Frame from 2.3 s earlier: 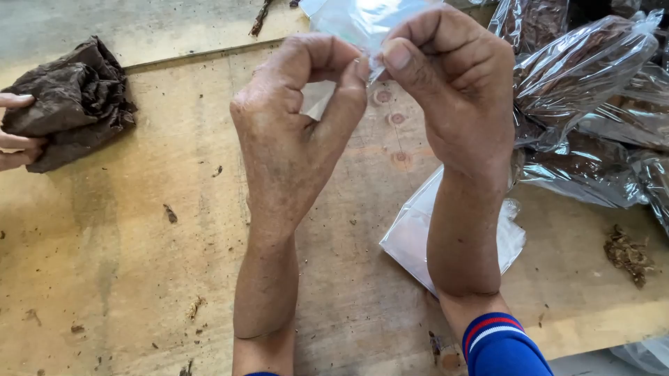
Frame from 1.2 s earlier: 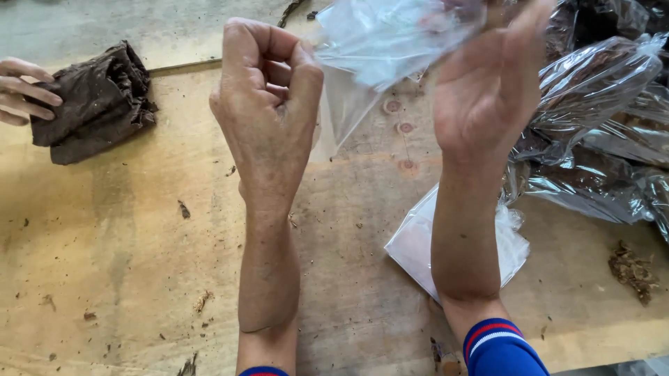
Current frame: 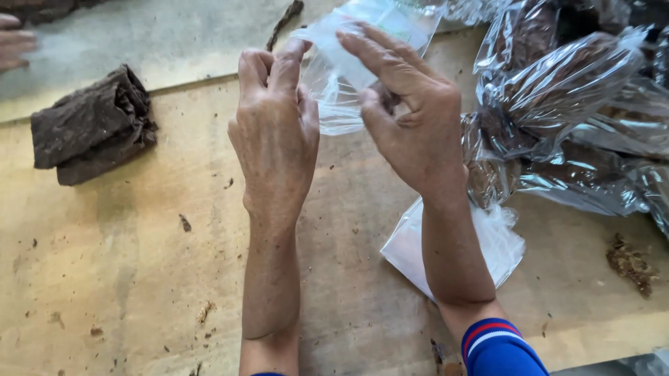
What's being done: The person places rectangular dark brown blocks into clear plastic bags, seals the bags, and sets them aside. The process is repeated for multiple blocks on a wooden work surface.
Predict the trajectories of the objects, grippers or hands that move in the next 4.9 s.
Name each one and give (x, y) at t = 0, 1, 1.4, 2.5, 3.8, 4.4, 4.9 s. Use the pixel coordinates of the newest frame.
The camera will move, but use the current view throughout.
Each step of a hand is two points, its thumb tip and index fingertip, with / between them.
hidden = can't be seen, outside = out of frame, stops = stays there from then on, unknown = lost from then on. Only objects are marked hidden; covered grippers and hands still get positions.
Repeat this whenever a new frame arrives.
clear plastic bag: (343, 84) (366, 90) (323, 87) (328, 96) (361, 82) (365, 76) (363, 75)
left hand: (295, 92)/(301, 39) (313, 81)/(310, 72) (298, 98)/(303, 92) (290, 102)/(299, 62) (76, 140)/(64, 150) (79, 143)/(28, 152) (72, 136)/(56, 135)
right hand: (378, 91)/(345, 36) (443, 62)/(433, 41) (340, 123)/(353, 84) (368, 159)/(370, 104) (368, 85)/(367, 51) (372, 78)/(374, 43) (370, 79)/(374, 42)

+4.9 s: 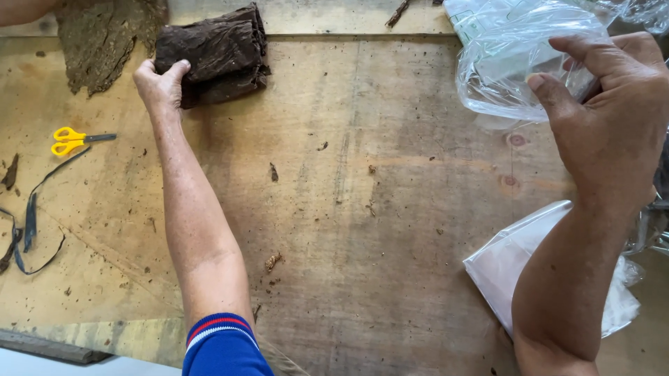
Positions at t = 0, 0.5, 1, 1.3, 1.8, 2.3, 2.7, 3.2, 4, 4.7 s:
clear plastic bag: (525, 68) (502, 55) (442, 88) (461, 87) (458, 97) (423, 84) (444, 69) (448, 79) (380, 56) (389, 48)
dark brown folded leaf block: (209, 48) (240, 36) (374, 123) (379, 129) (388, 176) (385, 172) (404, 170) (413, 165) (374, 115) (392, 105)
left hand: (190, 62)/(177, 58) (207, 52)/(189, 30) (328, 124)/(329, 111) (345, 138)/(334, 131) (312, 130)/(359, 144) (381, 168)/(374, 139) (399, 165)/(385, 128) (405, 154)/(400, 137) (359, 113)/(333, 80) (335, 95)/(342, 105)
right hand: (531, 75)/(560, 31) (503, 81)/(535, 18) (445, 126)/(422, 78) (447, 139)/(413, 89) (444, 145)/(392, 117) (436, 122)/(427, 123) (398, 132)/(411, 107) (377, 133)/(382, 135) (391, 135)/(407, 131) (394, 100)/(399, 90)

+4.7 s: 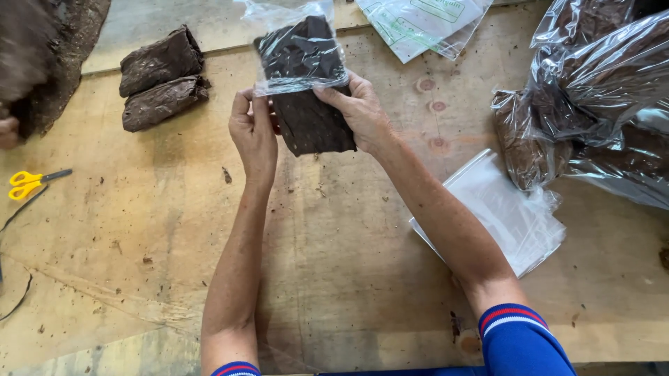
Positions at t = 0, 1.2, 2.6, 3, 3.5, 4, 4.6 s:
clear plastic bag: (296, 40) (344, 70) (350, 70) (311, 59) (262, 45) (252, 4) (309, 61)
dark brown folded leaf block: (305, 87) (330, 97) (352, 78) (311, 59) (263, 53) (255, 13) (311, 70)
left hand: (259, 89)/(270, 98) (328, 115)/(315, 114) (343, 134)/(330, 112) (308, 111)/(294, 94) (263, 103)/(262, 83) (248, 60)/(268, 35) (324, 100)/(323, 74)
right hand: (310, 84)/(314, 75) (325, 119)/(353, 117) (331, 130)/(337, 122) (276, 144)/(284, 130) (299, 113)/(301, 86) (308, 113)/(311, 108) (313, 134)/(324, 101)

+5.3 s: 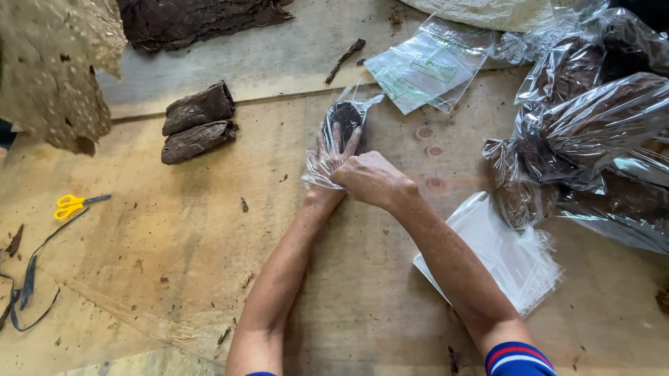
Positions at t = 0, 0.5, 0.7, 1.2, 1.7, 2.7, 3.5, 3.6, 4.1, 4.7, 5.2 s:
clear plastic bag: (341, 134) (344, 120) (315, 99) (311, 95) (317, 115) (357, 136) (409, 85) (406, 87) (274, 73) (279, 168) (312, 136)
dark brown folded leaf block: (343, 134) (347, 118) (316, 106) (306, 100) (316, 109) (362, 131) (411, 86) (406, 87) (298, 112) (285, 196) (321, 168)
left hand: (351, 159)/(359, 132) (364, 133)/(361, 100) (312, 126)/(310, 99) (297, 123)/(306, 106) (308, 118)/(305, 112) (364, 150)/(360, 142) (324, 148)/(331, 136) (326, 136)/(348, 137) (228, 58)/(208, 57) (235, 118)/(208, 102) (320, 151)/(306, 141)
right hand: (350, 190)/(346, 187) (320, 191)/(318, 189) (353, 109)/(357, 103) (337, 137)/(349, 142) (331, 180)/(348, 182) (351, 105)/(363, 88) (403, 82)/(413, 69) (396, 85)/(407, 73) (412, 93)/(389, 61) (296, 175)/(274, 141) (327, 107)/(330, 100)

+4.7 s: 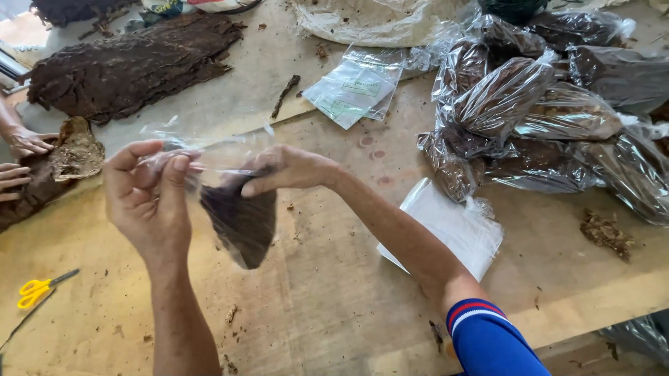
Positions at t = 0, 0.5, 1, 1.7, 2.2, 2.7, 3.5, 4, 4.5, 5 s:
clear plastic bag: (230, 193) (257, 162) (264, 154) (281, 176) (291, 182) (291, 194) (338, 157) (330, 161) (345, 136) (349, 131)
dark brown folded leaf block: (240, 217) (272, 188) (277, 187) (278, 198) (284, 205) (289, 213) (321, 180) (318, 180) (329, 153) (332, 156)
left hand: (179, 156)/(150, 147) (266, 173)/(253, 167) (246, 148)/(238, 152) (267, 150)/(257, 138) (279, 146)/(276, 135) (287, 144)/(279, 136) (336, 168)/(327, 147) (334, 161)/(329, 142) (385, 179)/(352, 105) (380, 183)/(351, 109)
right hand: (248, 198)/(223, 172) (265, 134)/(266, 128) (287, 133)/(287, 134) (325, 161)/(295, 145) (294, 190)/(283, 183) (273, 208)/(265, 199) (334, 100)/(332, 123) (339, 87)/(335, 114) (381, 70)/(353, 90) (342, 86)/(316, 89)

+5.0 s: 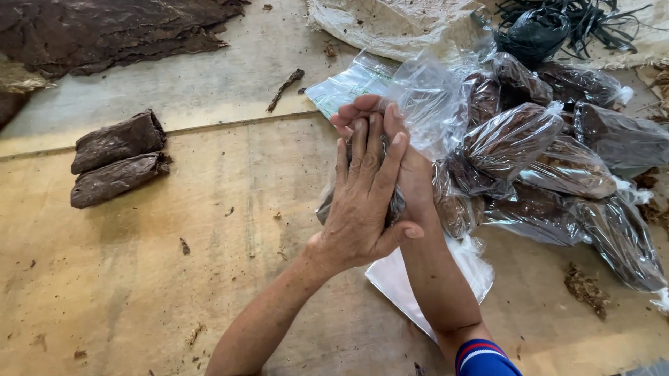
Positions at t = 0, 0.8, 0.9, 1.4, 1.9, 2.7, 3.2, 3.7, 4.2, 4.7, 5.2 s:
clear plastic bag: (392, 162) (320, 247) (321, 226) (357, 237) (371, 223) (317, 159) (376, 232) (351, 190) (329, 147) (315, 148) (315, 163)
dark brown folded leaf block: (366, 186) (326, 267) (325, 236) (362, 248) (373, 226) (314, 159) (376, 234) (351, 196) (328, 155) (311, 156) (313, 170)
left hand: (421, 229)/(397, 137) (298, 156)/(289, 151) (293, 157)/(279, 153) (318, 215)/(381, 168) (332, 212)/(342, 211) (393, 197)/(403, 213) (374, 200)/(377, 199) (338, 150)/(344, 139) (340, 147)/(329, 134) (315, 141)/(313, 139) (311, 143)/(309, 140)
right hand: (394, 109)/(359, 106) (300, 225)/(304, 223) (303, 216)/(305, 213) (346, 207)/(335, 202) (362, 225)/(370, 213) (378, 191)/(383, 178) (383, 221)/(377, 218) (352, 149)/(349, 138) (335, 127)/(331, 118) (323, 133)/(322, 129) (320, 139)/(323, 133)

